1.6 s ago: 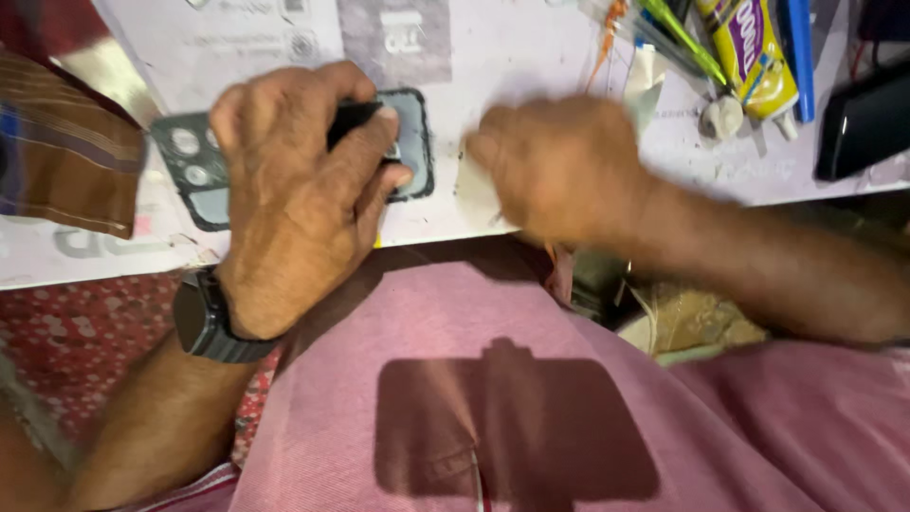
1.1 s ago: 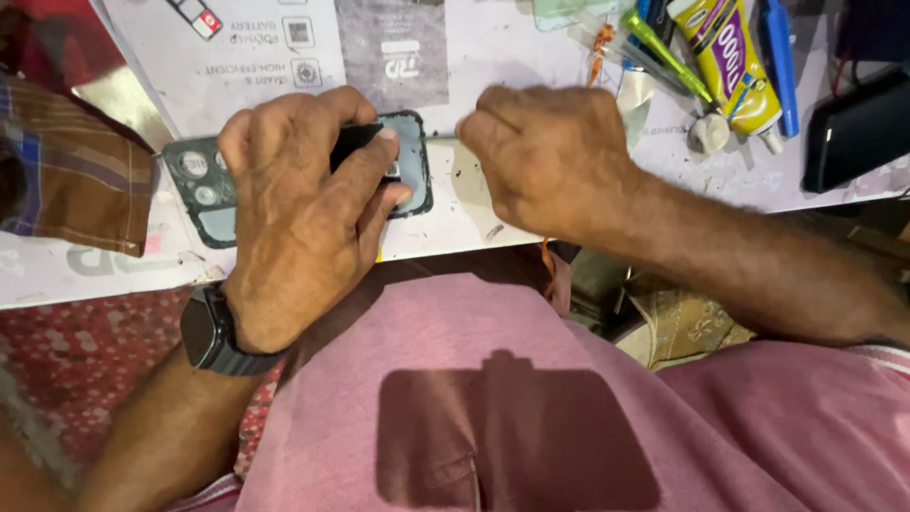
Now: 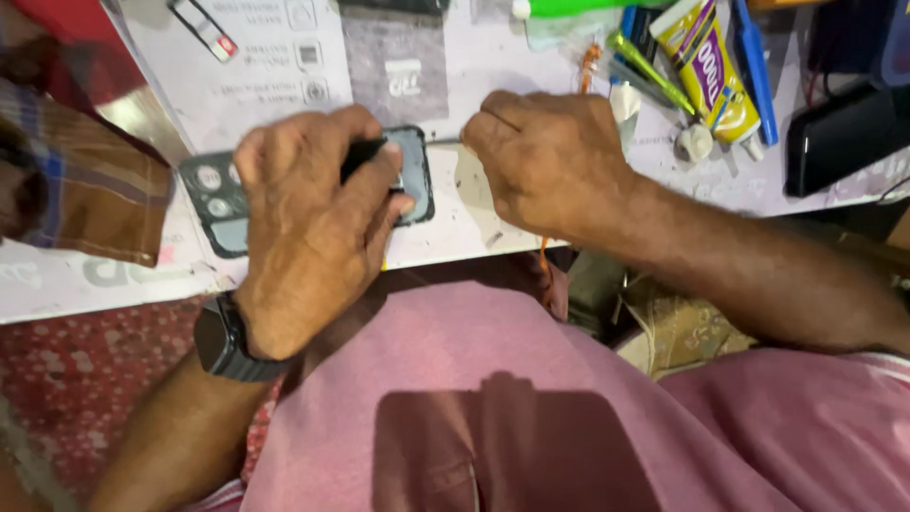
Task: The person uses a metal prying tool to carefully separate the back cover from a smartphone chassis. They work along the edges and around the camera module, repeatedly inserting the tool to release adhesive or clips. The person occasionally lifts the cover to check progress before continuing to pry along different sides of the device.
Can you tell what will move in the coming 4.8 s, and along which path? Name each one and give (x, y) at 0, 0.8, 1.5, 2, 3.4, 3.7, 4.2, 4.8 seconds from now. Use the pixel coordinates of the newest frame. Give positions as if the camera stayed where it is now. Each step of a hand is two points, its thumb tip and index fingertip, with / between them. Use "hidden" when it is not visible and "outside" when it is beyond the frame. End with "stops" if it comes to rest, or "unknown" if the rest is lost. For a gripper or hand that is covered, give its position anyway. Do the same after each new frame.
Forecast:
grey phone back cover: (309, 191) (310, 189) (308, 192) (309, 194) (320, 217) (328, 229) stops
metal tweezers: (491, 142) (468, 125) (458, 132) (469, 133) (509, 193) (531, 245) (563, 230) (563, 230)
left hand: (416, 200)/(403, 155) (411, 201)/(400, 156) (412, 198)/(401, 153) (414, 201)/(400, 152) (420, 219)/(357, 161) (423, 218)/(357, 166) (423, 208)/(355, 170) (405, 206)/(380, 168)
right hand: (481, 148)/(472, 139) (482, 131)/(473, 122) (471, 135)/(466, 130) (491, 147)/(475, 133) (485, 134)/(483, 96) (466, 146)/(447, 138) (477, 221)/(502, 204) (475, 210)/(486, 171)

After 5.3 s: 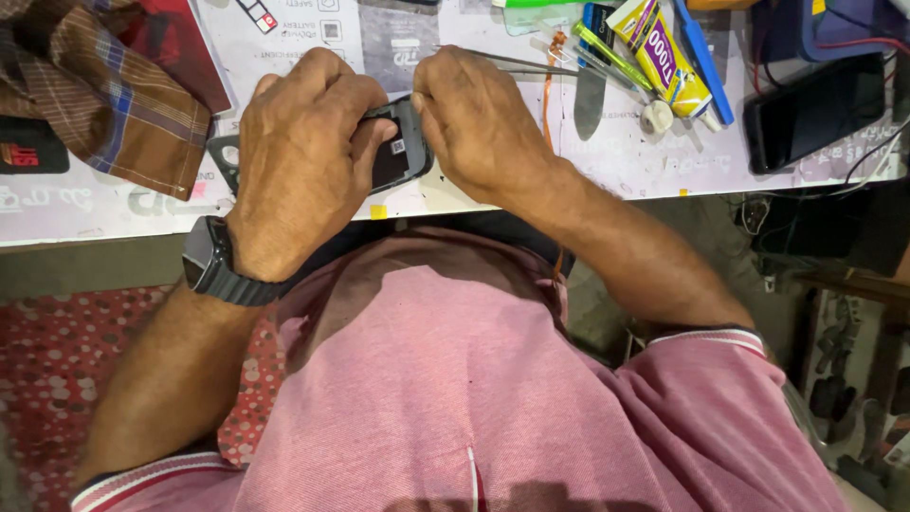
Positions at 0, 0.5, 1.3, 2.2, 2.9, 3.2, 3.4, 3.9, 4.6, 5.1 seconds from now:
grey phone back cover: (324, 154) (320, 165) (397, 178) (403, 185) (404, 191) (403, 189) (407, 190) (406, 204) (425, 179) (402, 201)
left hand: (389, 127)/(378, 109) (380, 128)/(368, 123) (386, 124)/(386, 125) (397, 117)/(390, 122) (388, 112)/(382, 114) (356, 86)/(349, 95) (336, 108)/(328, 134) (410, 134)/(400, 144) (391, 153)/(400, 155) (422, 133)/(391, 147)
right hand: (420, 106)/(425, 91) (517, 70)/(521, 63) (441, 158)/(449, 157) (448, 168)/(458, 171) (434, 169)/(446, 170) (448, 168)/(458, 177) (463, 163)/(470, 170) (456, 167)/(462, 171) (480, 144)/(485, 146) (445, 180)/(455, 183)

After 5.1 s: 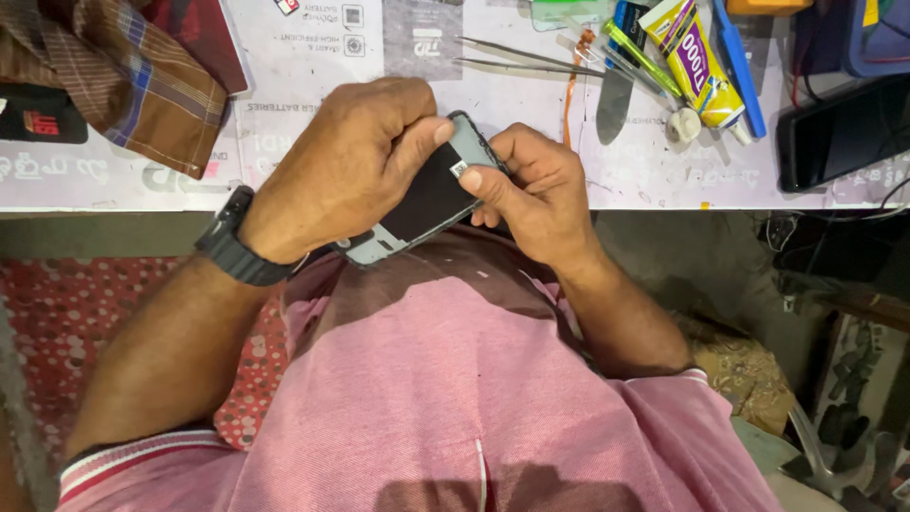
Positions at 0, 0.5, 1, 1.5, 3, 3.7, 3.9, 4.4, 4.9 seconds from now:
grey phone back cover: (424, 192) (419, 187) (387, 134) (375, 127) (370, 97) (366, 93) (368, 93) (373, 101) (375, 97)
metal tweezers: (529, 63) (529, 63) (529, 63) (485, 42) (457, 115) (454, 91) stops
left hand: (449, 124)/(417, 136) (384, 169)/(387, 166) (422, 129)/(385, 75) (416, 161)/(368, 81) (396, 157)/(375, 58) (383, 168)/(377, 72) (379, 172)/(386, 89) (398, 175)/(383, 109) (392, 162)/(383, 108)
right hand: (468, 173)/(478, 177) (486, 175)/(490, 173) (441, 151)/(461, 142) (488, 58)/(489, 55) (475, 128)/(468, 119) (470, 119)/(478, 112) (464, 116)/(474, 112) (478, 142)/(450, 118) (462, 123)/(468, 120)

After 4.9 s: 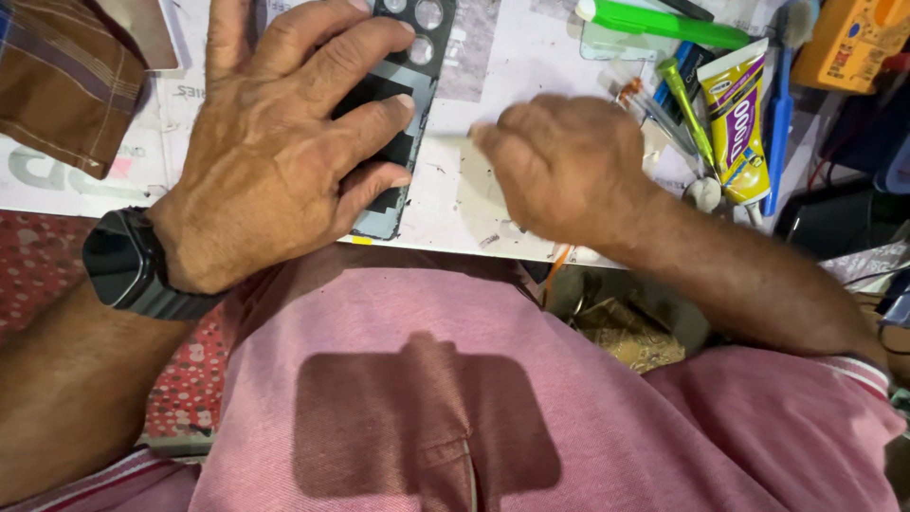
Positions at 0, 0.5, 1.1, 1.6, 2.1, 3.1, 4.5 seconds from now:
grey phone back cover: (385, 107) (382, 110) (385, 109) (369, 121) (368, 125) (368, 118) (367, 115)
metal tweezers: (498, 135) (494, 148) (497, 152) (505, 123) (507, 116) (492, 140) (507, 113)
left hand: (398, 189)/(395, 123) (396, 191)/(393, 124) (401, 192)/(395, 121) (399, 201)/(391, 137) (408, 178)/(392, 119) (403, 178)/(401, 104) (403, 174)/(398, 96)
right hand: (483, 145)/(491, 144) (482, 153)/(483, 151) (481, 151)/(487, 150) (497, 122)/(499, 122) (489, 119)/(500, 115) (476, 139)/(488, 139) (491, 122)/(504, 121)

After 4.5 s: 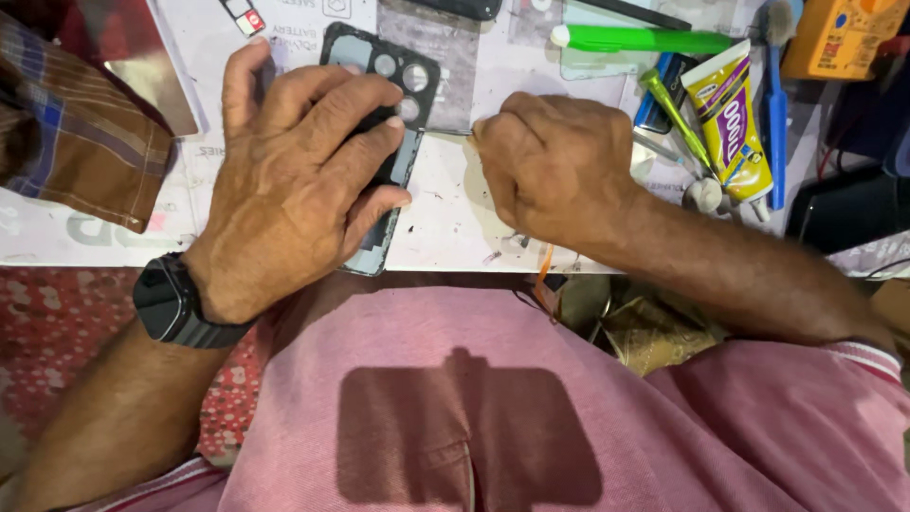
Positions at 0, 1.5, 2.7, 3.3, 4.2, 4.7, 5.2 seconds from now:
grey phone back cover: (370, 149) (375, 160) (399, 175) (316, 167) (297, 148) stops
metal tweezers: (498, 137) (525, 112) (484, 96) (518, 155) (488, 191) (488, 193) (492, 180)
left hand: (406, 200)/(396, 130) (410, 208)/(403, 143) (430, 201)/(380, 119) (353, 220)/(380, 160) (394, 205)/(382, 145) stops
right hand: (485, 145)/(496, 144) (510, 113)/(526, 111) (446, 116)/(465, 69) (501, 168)/(500, 145) (471, 184)/(471, 183) (469, 186)/(472, 186) (473, 178)/(490, 181)

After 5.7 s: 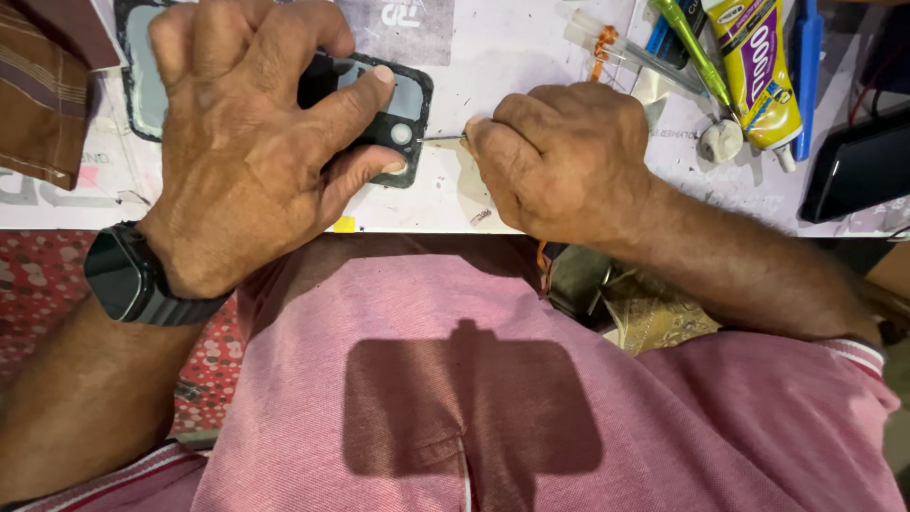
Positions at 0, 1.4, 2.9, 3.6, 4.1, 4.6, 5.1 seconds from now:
grey phone back cover: (273, 90) (280, 93) (278, 113) (285, 94) (287, 104) (294, 108) (344, 88)
metal tweezers: (495, 137) (491, 166) (489, 148) (507, 100) (508, 80) (513, 104) (501, 135)
left hand: (392, 172)/(376, 95) (391, 171)/(377, 93) (401, 187)/(382, 102) (404, 174)/(389, 92) (411, 176)/(392, 93) (414, 177)/(390, 88) (392, 175)/(403, 144)
right hand: (472, 140)/(479, 132) (472, 160)/(483, 160) (472, 142)/(488, 145) (488, 112)/(499, 108) (481, 93)/(506, 102) (483, 110)/(503, 107) (480, 136)/(475, 123)

